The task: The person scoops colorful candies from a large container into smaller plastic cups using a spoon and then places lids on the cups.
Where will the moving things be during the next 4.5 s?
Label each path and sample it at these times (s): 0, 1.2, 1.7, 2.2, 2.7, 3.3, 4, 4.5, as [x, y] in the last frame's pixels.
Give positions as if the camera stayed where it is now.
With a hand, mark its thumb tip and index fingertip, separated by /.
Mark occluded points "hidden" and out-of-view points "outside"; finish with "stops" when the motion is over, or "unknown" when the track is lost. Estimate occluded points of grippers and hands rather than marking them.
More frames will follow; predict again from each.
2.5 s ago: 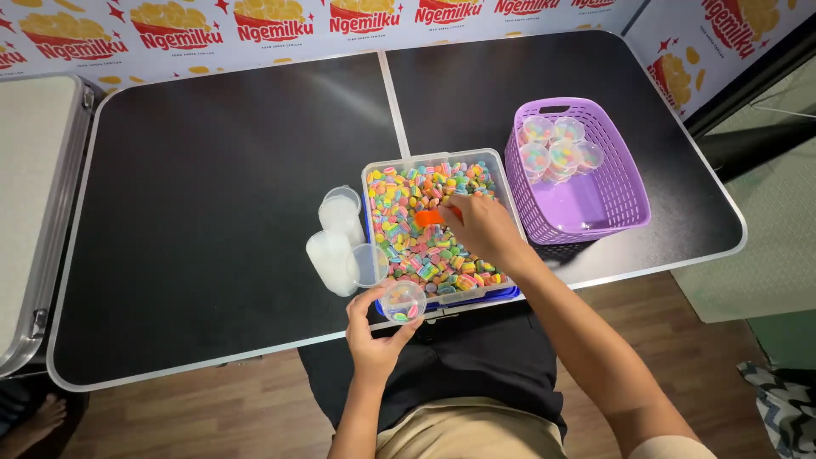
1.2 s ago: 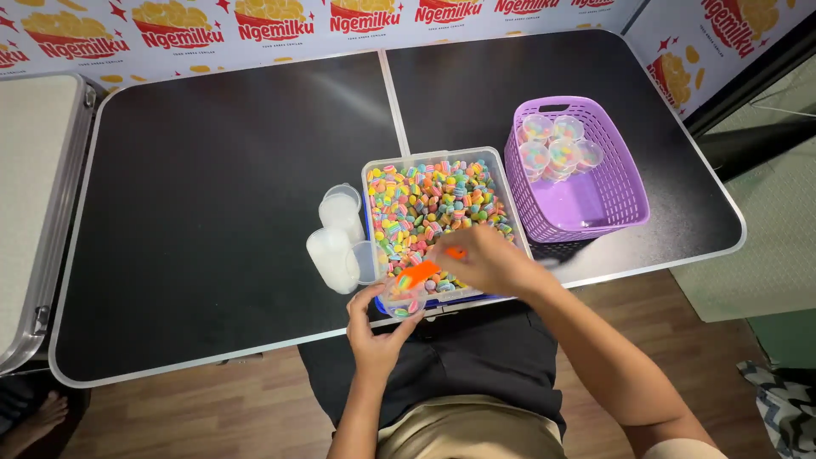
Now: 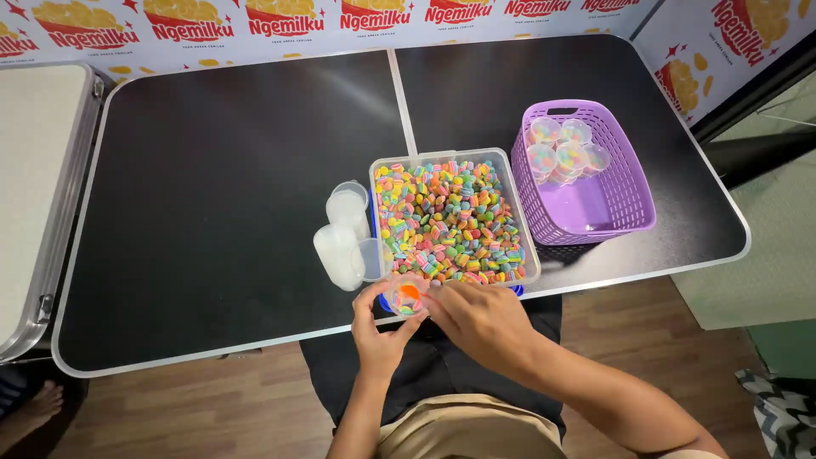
orange plastic spoon: [414, 295] [422, 295] [416, 294] [421, 294] [420, 295] [418, 303] [436, 283] [446, 222]
right hand: [431, 302]/[435, 295] [435, 297]/[440, 294] [426, 290]/[422, 284] [433, 295]/[438, 297] [429, 294]/[431, 287] [429, 300]/[428, 298] [450, 277]/[447, 273] [451, 220]/[452, 221]

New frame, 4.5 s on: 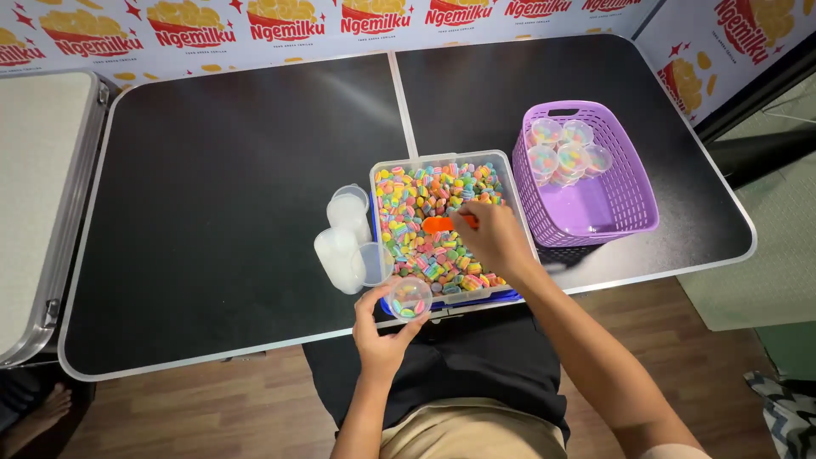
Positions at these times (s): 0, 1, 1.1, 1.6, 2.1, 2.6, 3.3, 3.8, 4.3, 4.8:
orange plastic spoon: [445, 223] [443, 227] [445, 241] [423, 284] [413, 283] [415, 299] [415, 286] [417, 298] [417, 288] [463, 246]
right hand: [450, 222]/[451, 223] [454, 218]/[455, 239] [455, 233]/[453, 249] [430, 276]/[431, 276] [438, 292]/[431, 283] [441, 301]/[430, 297] [443, 288]/[424, 285] [440, 295]/[434, 303] [442, 284]/[429, 292] [489, 241]/[487, 239]

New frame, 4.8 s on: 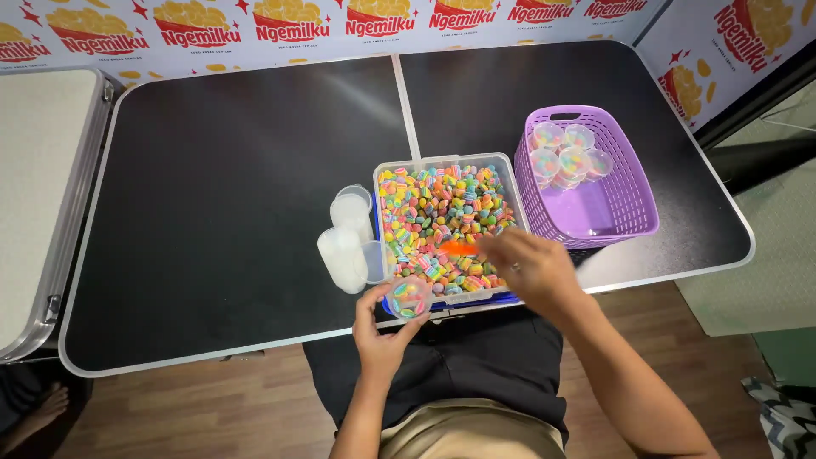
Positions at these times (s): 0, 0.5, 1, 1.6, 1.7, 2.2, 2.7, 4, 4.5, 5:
orange plastic spoon: [465, 249] [489, 251] [480, 248] [474, 251] [472, 249] [472, 247] [467, 260] [480, 238] [443, 234] [437, 240]
right hand: [492, 244]/[489, 242] [497, 239]/[505, 253] [489, 238]/[506, 257] [482, 236]/[505, 257] [482, 236]/[504, 255] [483, 232]/[508, 249] [476, 250]/[496, 270] [493, 238]/[495, 236] [451, 233]/[456, 239] [450, 233]/[463, 246]

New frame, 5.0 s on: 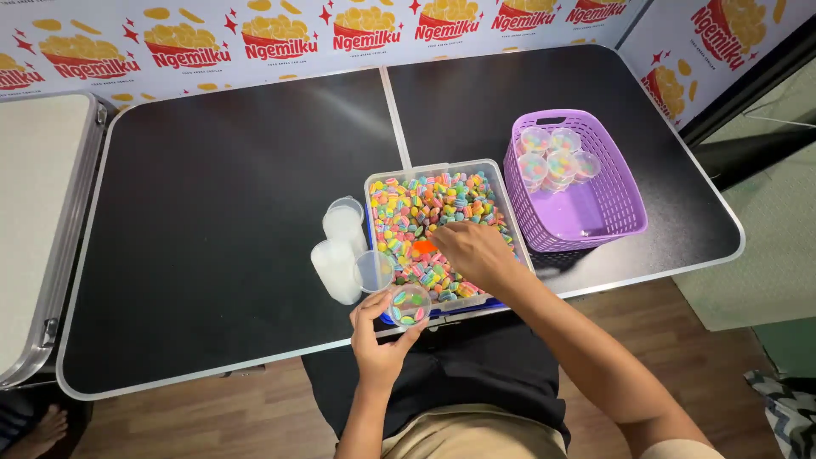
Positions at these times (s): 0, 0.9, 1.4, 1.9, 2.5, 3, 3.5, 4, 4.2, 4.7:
orange plastic spoon: [427, 246] [441, 252] [423, 290] [418, 289] [423, 295] [425, 292] [439, 242] [416, 241] stops
right hand: [440, 239]/[453, 251] [452, 245]/[482, 257] [433, 275]/[459, 290] [437, 291]/[444, 291] [446, 293]/[446, 296] [448, 296]/[445, 288] [445, 235]/[451, 244] [433, 240]/[435, 249] [425, 229]/[438, 243] [426, 230]/[436, 239]

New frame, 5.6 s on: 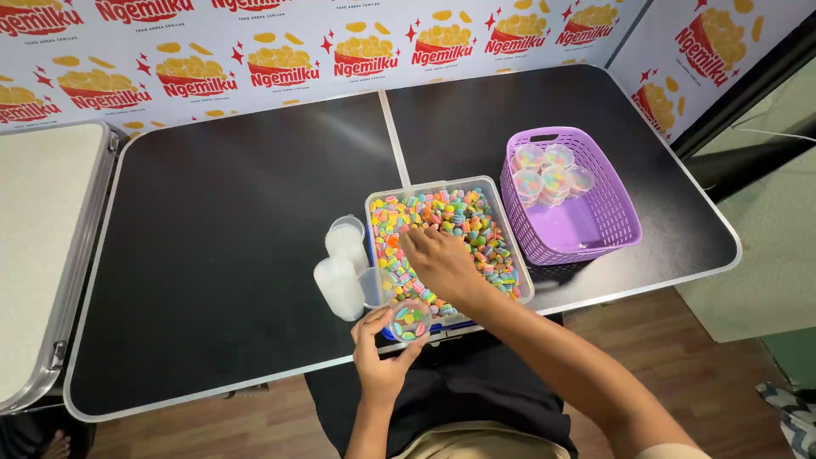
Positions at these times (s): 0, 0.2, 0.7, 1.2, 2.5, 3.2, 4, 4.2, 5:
orange plastic spoon: [395, 241] [397, 242] [400, 243] [401, 248] [420, 307] [456, 264] [439, 248] [426, 245] [420, 226]
right hand: [420, 245]/[405, 231] [421, 240]/[407, 238] [406, 235]/[418, 243] [410, 235]/[429, 253] [423, 291]/[437, 306] [466, 253]/[482, 268] [444, 242]/[454, 247] [435, 242]/[437, 239] [427, 215]/[430, 224]

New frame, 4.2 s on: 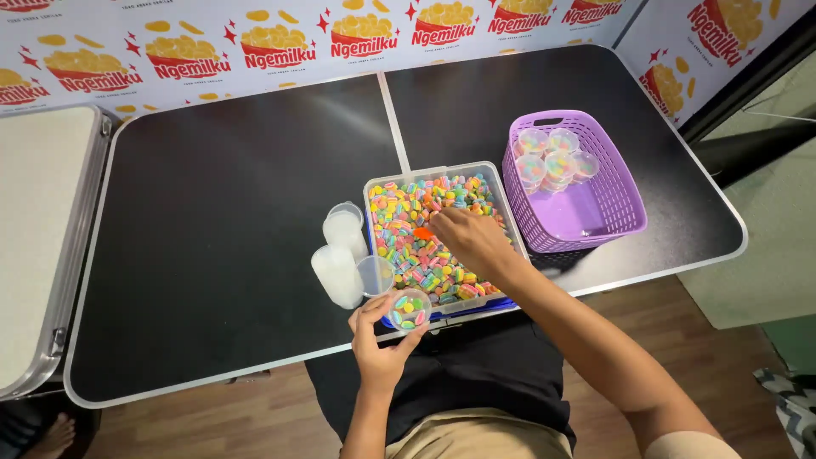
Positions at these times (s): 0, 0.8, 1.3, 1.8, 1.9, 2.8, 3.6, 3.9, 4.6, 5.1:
orange plastic spoon: [426, 233] [420, 213] [419, 213] [424, 215] [428, 231] [412, 303] [418, 305] [415, 311] [439, 238] [430, 285]
right hand: [436, 230]/[437, 227] [427, 202]/[430, 211] [429, 200]/[447, 218] [434, 205]/[455, 225] [438, 223]/[443, 242] [426, 302]/[430, 300] [432, 309]/[436, 306] [433, 313]/[430, 307] [447, 229]/[452, 236] [436, 287]/[437, 277]

